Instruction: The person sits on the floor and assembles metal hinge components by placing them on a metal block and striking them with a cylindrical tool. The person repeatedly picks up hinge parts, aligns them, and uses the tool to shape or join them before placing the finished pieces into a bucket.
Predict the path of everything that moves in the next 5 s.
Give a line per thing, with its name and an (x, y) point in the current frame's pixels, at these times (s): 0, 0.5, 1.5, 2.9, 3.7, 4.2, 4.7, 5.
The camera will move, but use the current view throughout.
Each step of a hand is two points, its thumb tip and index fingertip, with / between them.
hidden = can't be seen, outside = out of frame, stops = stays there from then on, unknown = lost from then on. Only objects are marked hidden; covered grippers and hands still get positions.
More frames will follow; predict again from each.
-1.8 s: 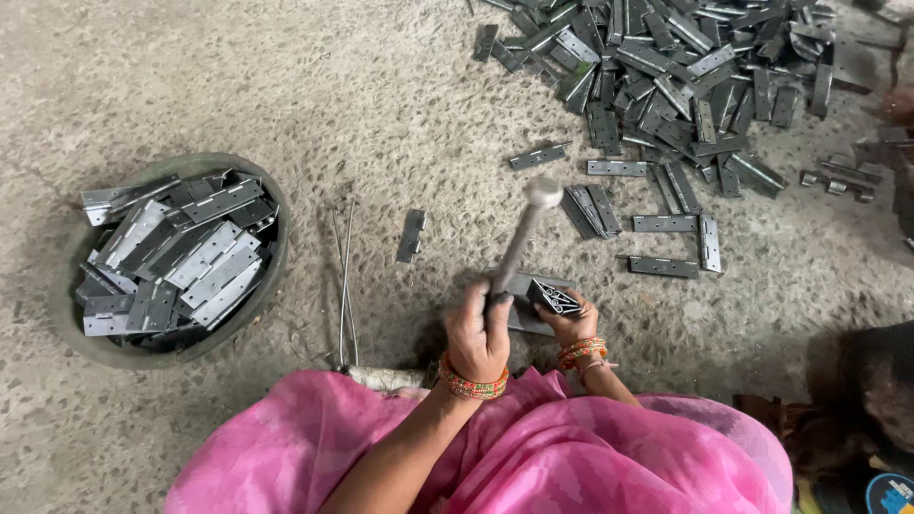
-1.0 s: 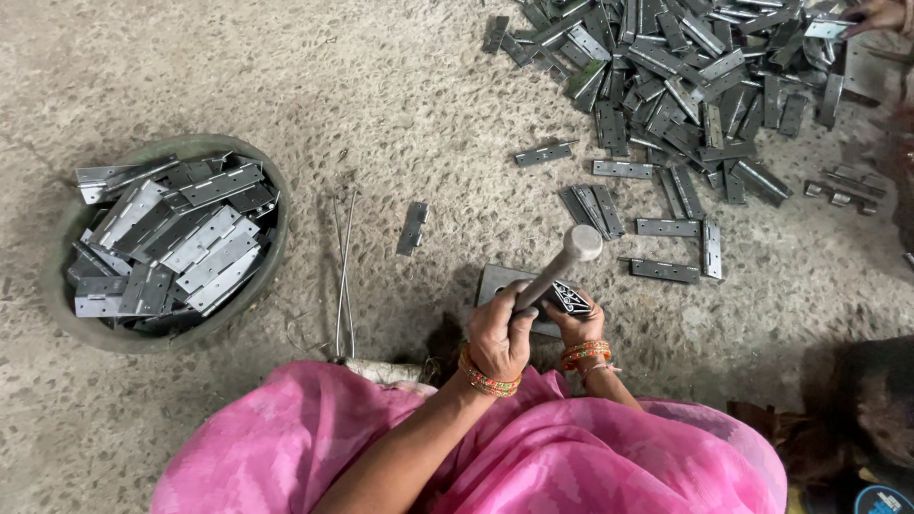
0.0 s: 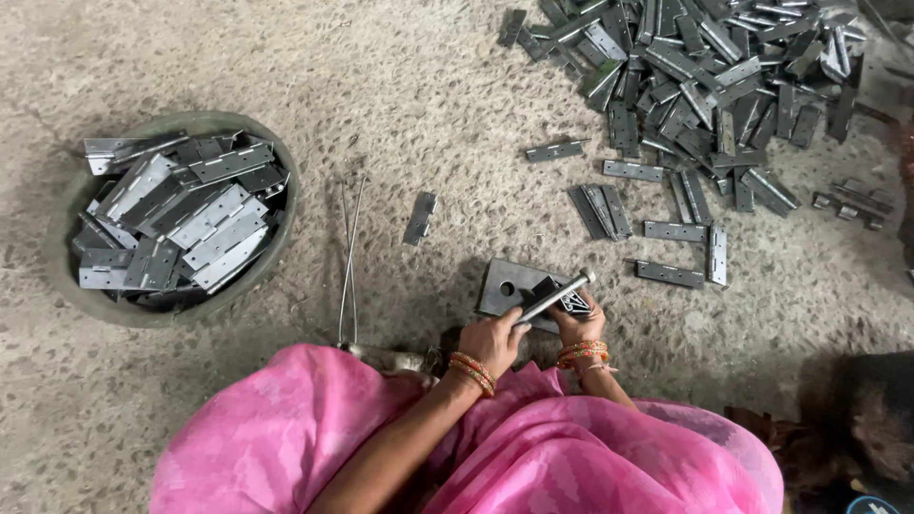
long steel bolt used as a hammer: (553, 298) (560, 301) (467, 270) (445, 296) (450, 295) (457, 281) stops
thick stack of metal hinges: (566, 297) (567, 293) (557, 297) (708, 312) outside hidden hidden hidden
left hand: (529, 323)/(521, 313) (532, 331)/(526, 318) (452, 294)/(444, 297) (413, 311)/(404, 305) (413, 312)/(407, 308) (429, 308)/(421, 302) (498, 279)/(499, 265) (566, 235)/(578, 225)
right hand: (548, 299)/(561, 284) (550, 298)/(561, 283) (537, 301)/(549, 287) (711, 304)/(708, 299) (827, 314)/(841, 308) (635, 296)/(633, 287) (605, 299)/(606, 291) (585, 302)/(591, 291)

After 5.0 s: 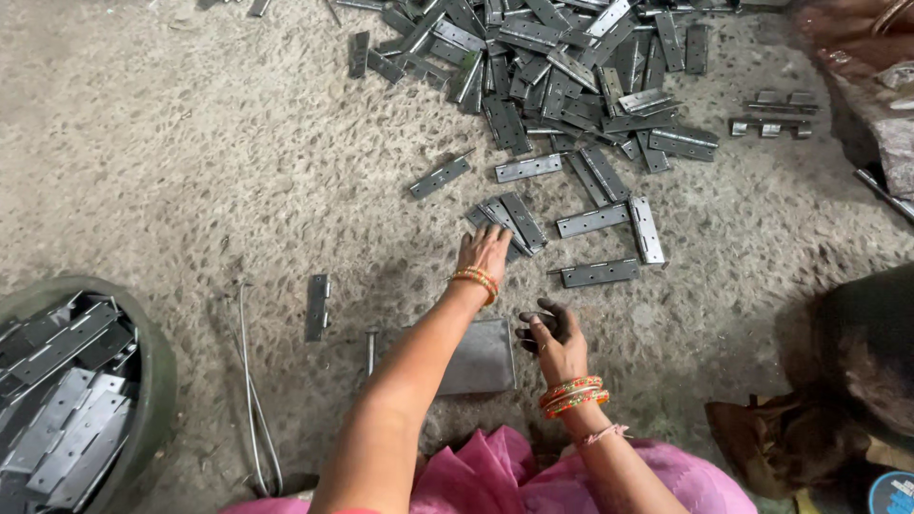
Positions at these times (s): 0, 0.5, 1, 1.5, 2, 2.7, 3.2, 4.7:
small bunch of metal hinges: (508, 224) (512, 230) (505, 248) (502, 255) (492, 262) (462, 334) (477, 336) (601, 228)
dark steel hinge: hidden hidden hidden hidden hidden hidden (516, 320) (567, 307)
left hand: (498, 247)/(507, 232) (517, 234)/(526, 223) (501, 259)/(504, 231) (504, 241)/(504, 237) (498, 265)/(504, 259) (491, 326)/(476, 310) (494, 340)/(487, 326) (576, 227)/(566, 212)
right hand: (536, 319)/(540, 303) (529, 328)/(534, 310) (523, 326)/(529, 308) (527, 322)/(532, 304) (533, 313)/(538, 297) (559, 299)/(568, 283) (546, 303)/(550, 290) (640, 302)/(617, 286)

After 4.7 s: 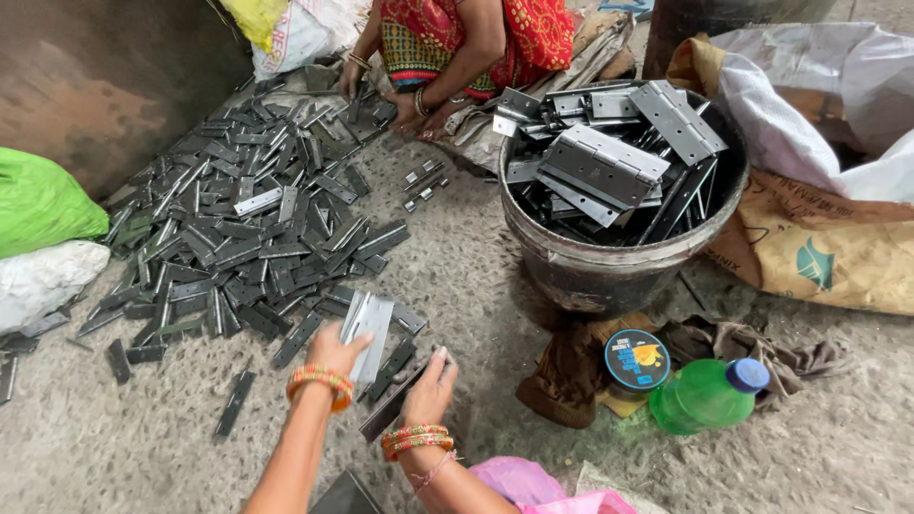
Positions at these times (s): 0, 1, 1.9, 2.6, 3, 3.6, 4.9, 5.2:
small bunch of metal hinges: (366, 333) (599, 179) (599, 179) (599, 179) hidden hidden hidden hidden
dark steel hinge: (391, 405) (417, 379) (393, 444) (384, 396) (564, 121) (586, 150) hidden hidden
grey steel hinge: (363, 332) (363, 332) (363, 332) (363, 332) (363, 332) (363, 332) (363, 349) (343, 407)
left hand: (370, 338)/(360, 332) (414, 326)/(411, 313) (383, 446)/(394, 437) (352, 503)/(364, 505) outside outside (394, 365)/(378, 346) (366, 410)/(372, 413)
right hand: (443, 351)/(427, 352) (441, 346)/(434, 337) (395, 387)/(377, 393) (408, 367)/(410, 360) (586, 129)/(619, 113) (458, 282)/(468, 256) (425, 367)/(425, 348) (420, 368)/(417, 350)

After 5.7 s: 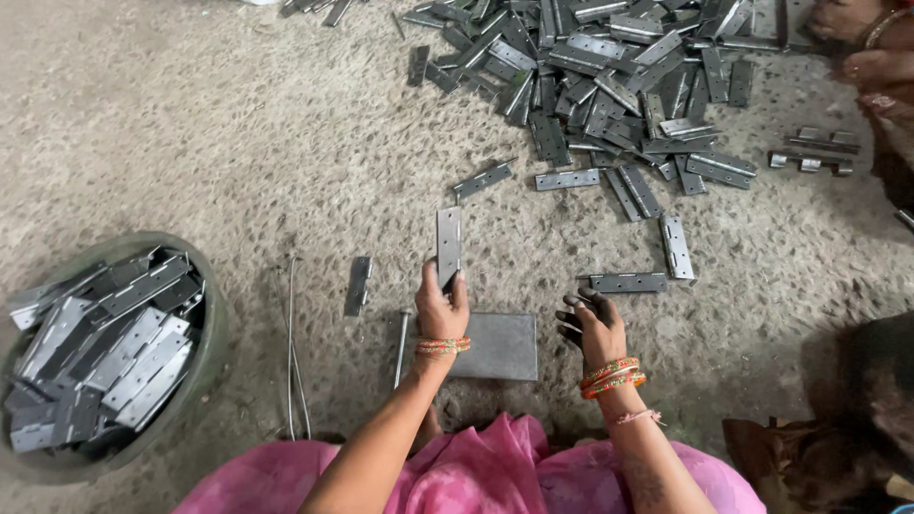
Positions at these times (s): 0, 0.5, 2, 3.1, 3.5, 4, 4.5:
grey steel hinge: (448, 247) (507, 353) (495, 346) (443, 365) (457, 347) (474, 357) (435, 420)
left hand: (461, 278)/(450, 267) (496, 374)/(492, 351) (469, 343)/(484, 346) (451, 353)/(468, 332) (460, 349)/(484, 312) (455, 355)/(476, 321) (402, 370)/(409, 329)
right hand: (581, 305)/(580, 291) (530, 324)/(519, 336) (534, 328)/(527, 330) (583, 302)/(568, 293) (574, 306)/(564, 299) (552, 323)/(549, 311) (452, 391)/(453, 379)

